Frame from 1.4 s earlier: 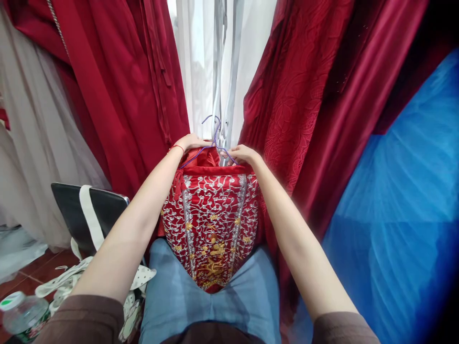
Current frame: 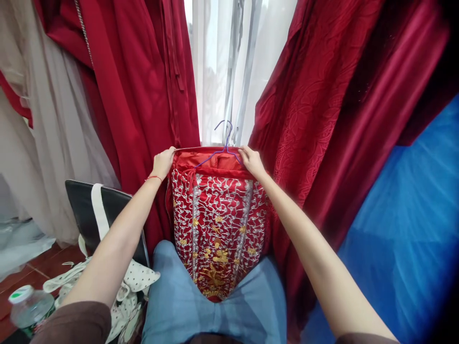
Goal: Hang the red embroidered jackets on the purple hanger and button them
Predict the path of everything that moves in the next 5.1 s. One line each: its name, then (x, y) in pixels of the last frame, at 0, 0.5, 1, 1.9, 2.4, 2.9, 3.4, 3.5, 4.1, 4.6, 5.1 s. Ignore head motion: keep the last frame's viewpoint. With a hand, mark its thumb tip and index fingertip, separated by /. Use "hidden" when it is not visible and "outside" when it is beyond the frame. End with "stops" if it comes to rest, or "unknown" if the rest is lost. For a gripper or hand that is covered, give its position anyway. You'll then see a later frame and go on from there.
red and gold embroidered jacket: (209, 162) (194, 172) (199, 175) (198, 207) (202, 205) (200, 210) (228, 202) (229, 208) (212, 209) (212, 200) (217, 201)
red and silver embroidered skirt: (217, 231) (217, 231) (217, 231) (217, 231) (217, 231) (223, 243) (228, 241) (227, 242) (227, 247) (227, 228) (231, 202)
right hand: (240, 149)/(237, 153) (238, 157)/(252, 163) unknown

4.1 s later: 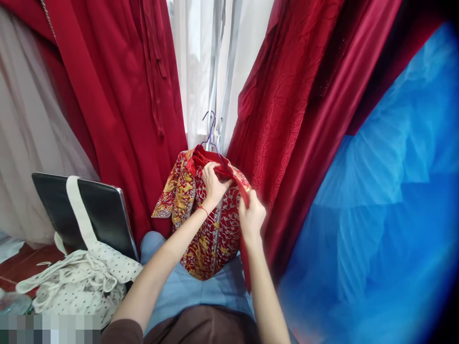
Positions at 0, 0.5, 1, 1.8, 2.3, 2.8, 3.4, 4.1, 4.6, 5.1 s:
red and gold embroidered jacket: (197, 196) (198, 188) (203, 189) (205, 195) (207, 189) (204, 192) (204, 191) (207, 201) (204, 194) (204, 193)
red and silver embroidered skirt: (212, 227) (211, 216) (216, 195) (206, 195) (200, 269) stops
left hand: (230, 177)/(222, 167) (227, 168)/(223, 157) (228, 157)/(227, 155) (216, 153)/(219, 144) (194, 154)/(188, 162) (185, 157)/(182, 154) (161, 166)/(161, 167) (185, 232)/(182, 233) (194, 238)/(190, 238) unknown
right hand: (245, 195)/(242, 193) (247, 194)/(246, 185) (248, 199)/(249, 193) (223, 198)/(222, 194) (216, 193)/(214, 193) (214, 197)/(211, 199) (206, 204)/(205, 206) (207, 236)/(208, 240) (206, 239)/(206, 241) (204, 244)/(204, 245)

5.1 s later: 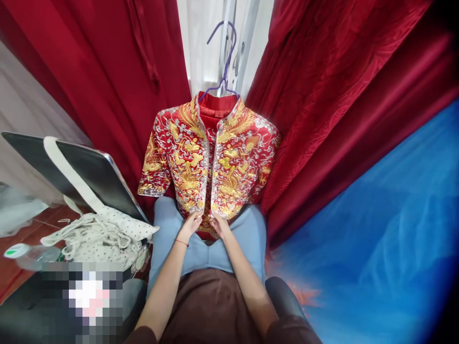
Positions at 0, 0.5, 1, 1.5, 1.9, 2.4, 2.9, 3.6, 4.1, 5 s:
right hand: (211, 212)/(211, 212) (210, 216)/(211, 213) (208, 216)/(209, 213) (207, 217)/(207, 215) (207, 217)/(208, 213) (207, 213)/(209, 212) (205, 212)/(206, 222) (203, 213)/(207, 219) (203, 212)/(204, 218) (205, 168)/(204, 173)

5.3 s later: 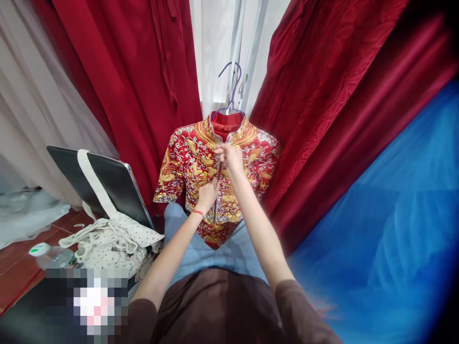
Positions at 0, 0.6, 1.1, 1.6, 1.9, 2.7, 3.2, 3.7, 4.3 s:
left hand: (218, 182)/(215, 181) (215, 182)/(212, 180) (213, 183)/(209, 181) (216, 174)/(212, 178) (209, 131)/(200, 120) (185, 138)/(181, 138) (181, 137)/(175, 146) (188, 143)/(177, 136) (177, 142)/(167, 139)
right hand: (221, 147)/(216, 150) (217, 144)/(213, 151) (213, 144)/(210, 152) (221, 146)/(218, 154) (229, 144)/(226, 152) (259, 134)/(263, 138) (259, 132)/(263, 136) (261, 146)/(278, 138) (264, 200)/(264, 199)

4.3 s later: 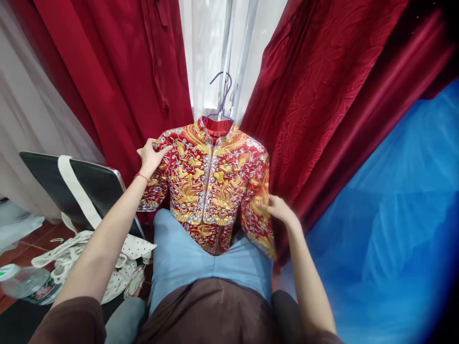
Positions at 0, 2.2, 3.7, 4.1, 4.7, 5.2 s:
red and gold embroidered jacket: (210, 177) (210, 176) (212, 176) (211, 177) (215, 175) (229, 179)
left hand: (169, 148)/(159, 145) (211, 159)/(206, 154) (192, 217)/(190, 220) (201, 175)/(196, 167) (155, 125)/(155, 125) (183, 122)/(173, 122)
right hand: (257, 204)/(258, 202) (208, 194)/(208, 198) (220, 220)/(223, 226) (221, 164)/(225, 163) (226, 138)/(240, 131) (222, 140)/(236, 140)

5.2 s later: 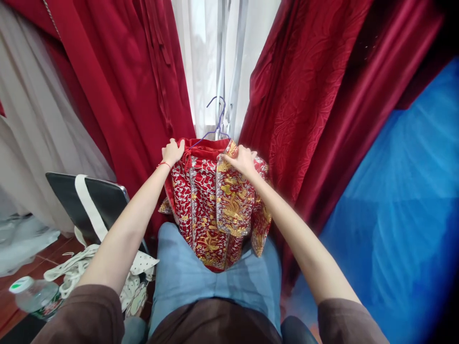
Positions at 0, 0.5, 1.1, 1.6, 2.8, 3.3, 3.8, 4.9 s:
red and gold embroidered jacket: (229, 191) (244, 195) (267, 206) (251, 234) (200, 261) (190, 244) (195, 218) (195, 197)
red and silver embroidered skirt: (204, 215) (204, 215) (204, 215) (204, 215) (216, 185) (219, 186) (219, 186) hidden
left hand: (184, 140)/(176, 140) (200, 143)/(201, 149) (197, 141)/(198, 148) (252, 207)/(240, 188) (187, 233)/(194, 229) (167, 197)/(172, 194) (177, 174)/(187, 171) unknown
right hand: (221, 154)/(234, 153) (238, 151)/(240, 154) (284, 161)/(293, 174) (243, 191)/(252, 203) (255, 167)/(265, 168) (214, 234)/(208, 224) (222, 167)/(217, 166) (205, 150)/(206, 152)

